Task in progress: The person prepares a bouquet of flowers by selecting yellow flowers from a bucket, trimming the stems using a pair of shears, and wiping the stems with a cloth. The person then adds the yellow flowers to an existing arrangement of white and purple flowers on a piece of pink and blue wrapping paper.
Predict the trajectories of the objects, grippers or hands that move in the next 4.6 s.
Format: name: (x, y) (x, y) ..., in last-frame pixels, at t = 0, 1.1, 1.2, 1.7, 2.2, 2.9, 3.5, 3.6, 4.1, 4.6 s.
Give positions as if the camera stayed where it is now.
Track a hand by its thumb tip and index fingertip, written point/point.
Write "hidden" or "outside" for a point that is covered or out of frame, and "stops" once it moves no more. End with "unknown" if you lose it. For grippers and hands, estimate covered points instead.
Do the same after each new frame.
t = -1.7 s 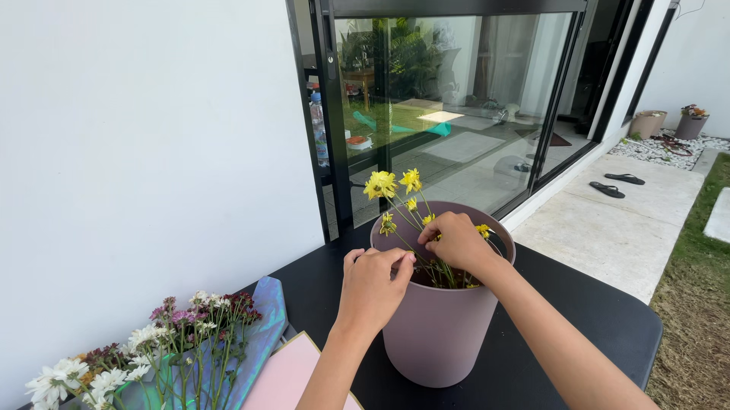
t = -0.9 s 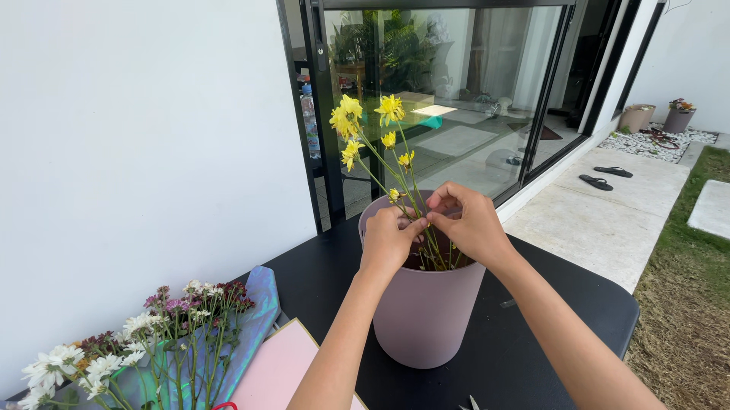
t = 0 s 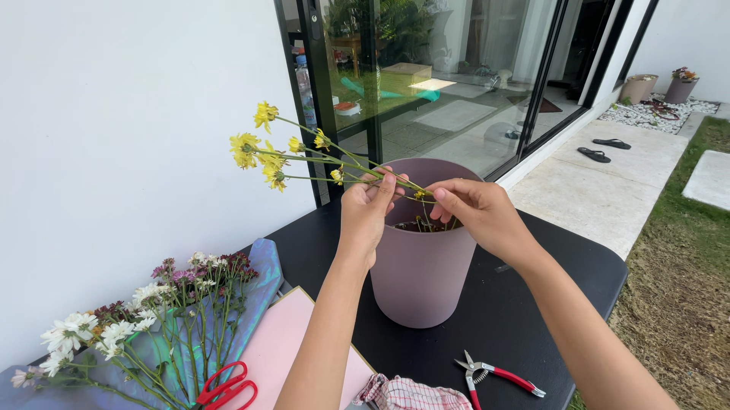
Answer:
pale yellow flower sprig: (336, 163) outside outside outside outside outside outside (497, 404) (408, 378) (458, 379)
red-handled pruning shears: (484, 374) (484, 374) (484, 374) (484, 374) (484, 374) (484, 374) (484, 374) (484, 374) (478, 406) outside
left hand: (393, 173)/(396, 171) outside outside outside outside outside outside outside (467, 383)/(464, 381) (527, 406)/(523, 404)
right hand: (437, 189)/(424, 191) outside outside outside outside outside outside outside outside/(491, 375) outside

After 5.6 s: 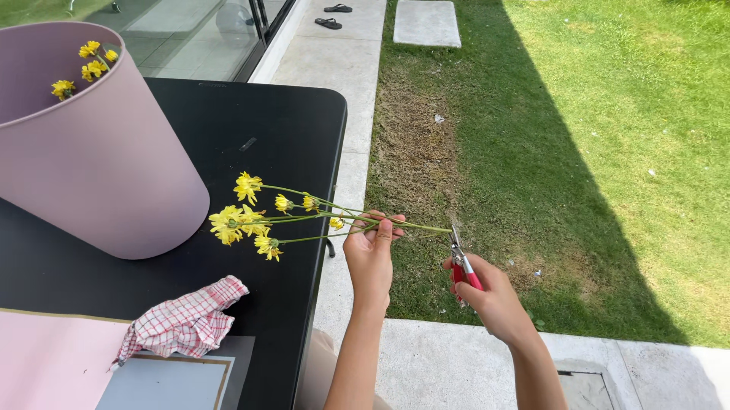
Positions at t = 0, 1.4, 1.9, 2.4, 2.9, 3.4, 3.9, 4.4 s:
pale yellow flower sprig: (323, 216) (327, 230) (340, 272) (338, 272) (224, 270) outside outside outside
red-handled pruning shears: (461, 262) (465, 265) (452, 268) (460, 268) (343, 257) (255, 261) stops
red and white checked cloth: (182, 323) (182, 323) (182, 323) (182, 323) (182, 323) (182, 323) (162, 334) outside
left hand: (389, 219)/(385, 219) (389, 226)/(386, 225) (396, 254)/(390, 254) (394, 254)/(390, 255) (286, 241)/(284, 239) (98, 335)/(96, 330) outside outside
right hand: (461, 288)/(443, 272) (452, 285)/(448, 279) (436, 285)/(433, 275) (440, 270)/(437, 278) (327, 276)/(348, 251) (251, 283)/(266, 246) (157, 366)/(139, 326) outside

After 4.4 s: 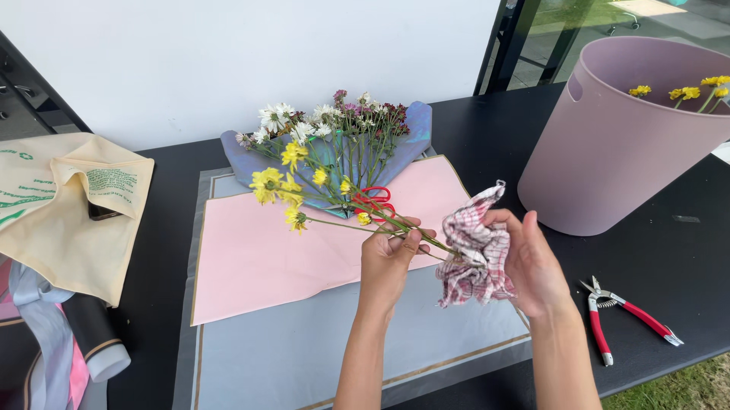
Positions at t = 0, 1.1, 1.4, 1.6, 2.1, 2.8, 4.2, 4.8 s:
pale yellow flower sprig: (348, 208) (384, 158) (417, 159) (430, 164) (443, 161) (501, 174) (401, 139) (450, 152)
red and white checked cloth: (476, 251) (429, 306) (465, 297) (487, 245) (440, 279) (503, 290) (487, 303) (570, 271)
left hand: (420, 228)/(421, 223) (409, 204)/(415, 201) (432, 219)/(434, 217) (446, 224)/(447, 221) (450, 240)/(457, 228) (510, 252)/(471, 224) (441, 202)/(447, 209) (470, 225)/(477, 231)
right hand: (531, 208)/(477, 220) (440, 282)/(443, 276) (488, 269)/(494, 269) (520, 244)/(509, 229) (456, 252)/(464, 249) (514, 279)/(511, 281) (505, 302)/(507, 258) (630, 280)/(613, 281)

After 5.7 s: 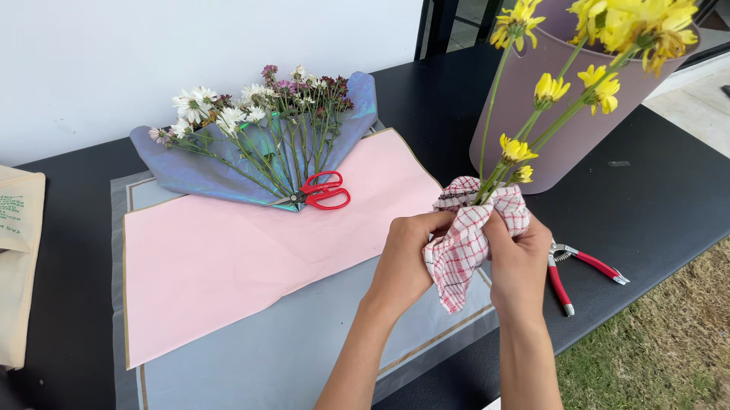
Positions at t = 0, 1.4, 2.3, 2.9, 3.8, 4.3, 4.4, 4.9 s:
pale yellow flower sprig: (542, 125) (463, 135) (467, 127) (460, 123) (460, 124) (458, 125) (451, 125) (392, 103)
red and white checked cloth: (470, 233) (472, 248) (463, 264) (448, 206) (458, 186) (455, 186) (454, 189) (486, 246)
left hand: (470, 237)/(471, 240) (463, 219)/(468, 214) (473, 218)/(471, 205) (437, 211)/(442, 200) (430, 215)/(440, 207) (423, 223)/(433, 217) (420, 224)/(430, 218) (381, 203)/(394, 195)
right hand: (485, 209)/(477, 221) (475, 226)/(480, 208) (462, 250)/(466, 241) (448, 196)/(446, 199) (465, 146)/(466, 151) (475, 142)/(465, 151) (481, 153)/(470, 150) (472, 230)/(477, 195)

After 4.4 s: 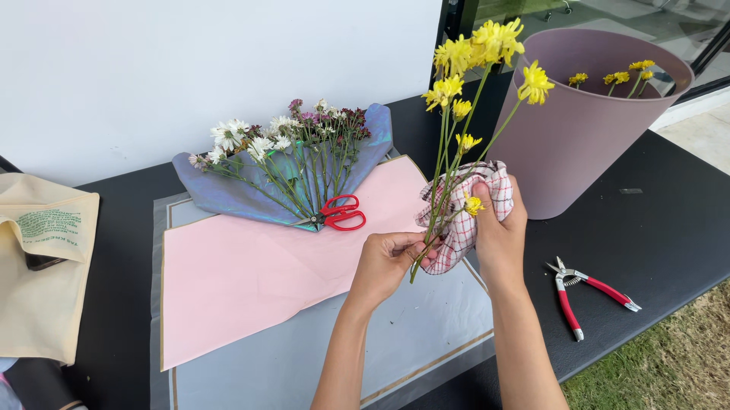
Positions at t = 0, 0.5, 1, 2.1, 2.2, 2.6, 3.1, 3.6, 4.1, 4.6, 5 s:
pale yellow flower sprig: (456, 154) (404, 134) (320, 103) (287, 148) (286, 153) (280, 163) (277, 166) (275, 158) stops
golden yellow flower sprig: (617, 80) (617, 80) (617, 80) (617, 80) (617, 80) (617, 80) (617, 80) (617, 80) (617, 80) (620, 78) (599, 76)
red and white checked cloth: (461, 212) (496, 267) (509, 271) stops
left hand: (426, 244)/(436, 238) (391, 223)/(403, 216) (300, 174)/(309, 167) (290, 216)/(290, 202) (292, 217)/(290, 202) (294, 215)/(294, 201) (296, 214)/(294, 204) (340, 186)/(345, 181) (547, 103)/(554, 101) (595, 71)/(596, 71) (588, 74)/(587, 83)
right hand: (480, 180)/(471, 178) (477, 250)/(483, 217) (325, 196)/(323, 193) (302, 198)/(303, 194) (303, 202)/(303, 196) (305, 205)/(304, 193) (302, 204)/(300, 196) (372, 185)/(365, 179) (620, 97)/(612, 92) (589, 117)/(589, 103) (600, 85)/(600, 78)

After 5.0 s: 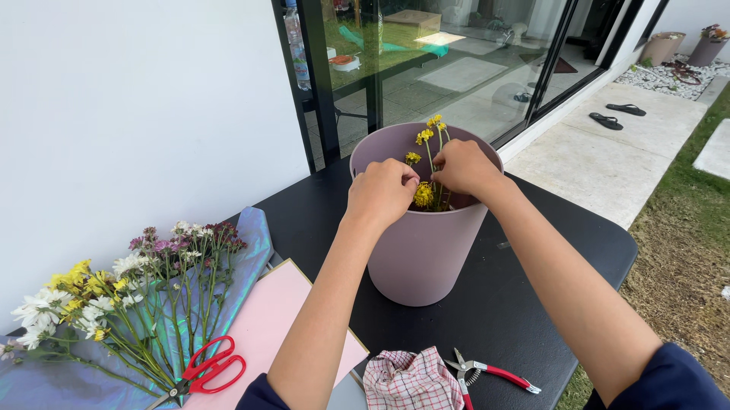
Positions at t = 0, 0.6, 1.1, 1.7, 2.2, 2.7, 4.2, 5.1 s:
golden yellow flower sprig: (433, 166) (450, 106) (414, 101) (454, 111) (497, 99) (469, 105) (422, 111) (398, 93)
left hand: (414, 180)/(417, 185) (457, 171)/(422, 145) (433, 141)/(410, 123) (392, 154)/(379, 106) (387, 155)/(368, 111) (440, 152)/(443, 137) (405, 167)/(404, 126) (398, 154)/(410, 136)
right hand: (436, 175)/(436, 167) (466, 90)/(468, 90) (422, 187)/(434, 141) (435, 167)/(446, 141) (476, 150)/(477, 120) (446, 156)/(448, 142) (433, 174)/(421, 145) (458, 171)/(449, 160)

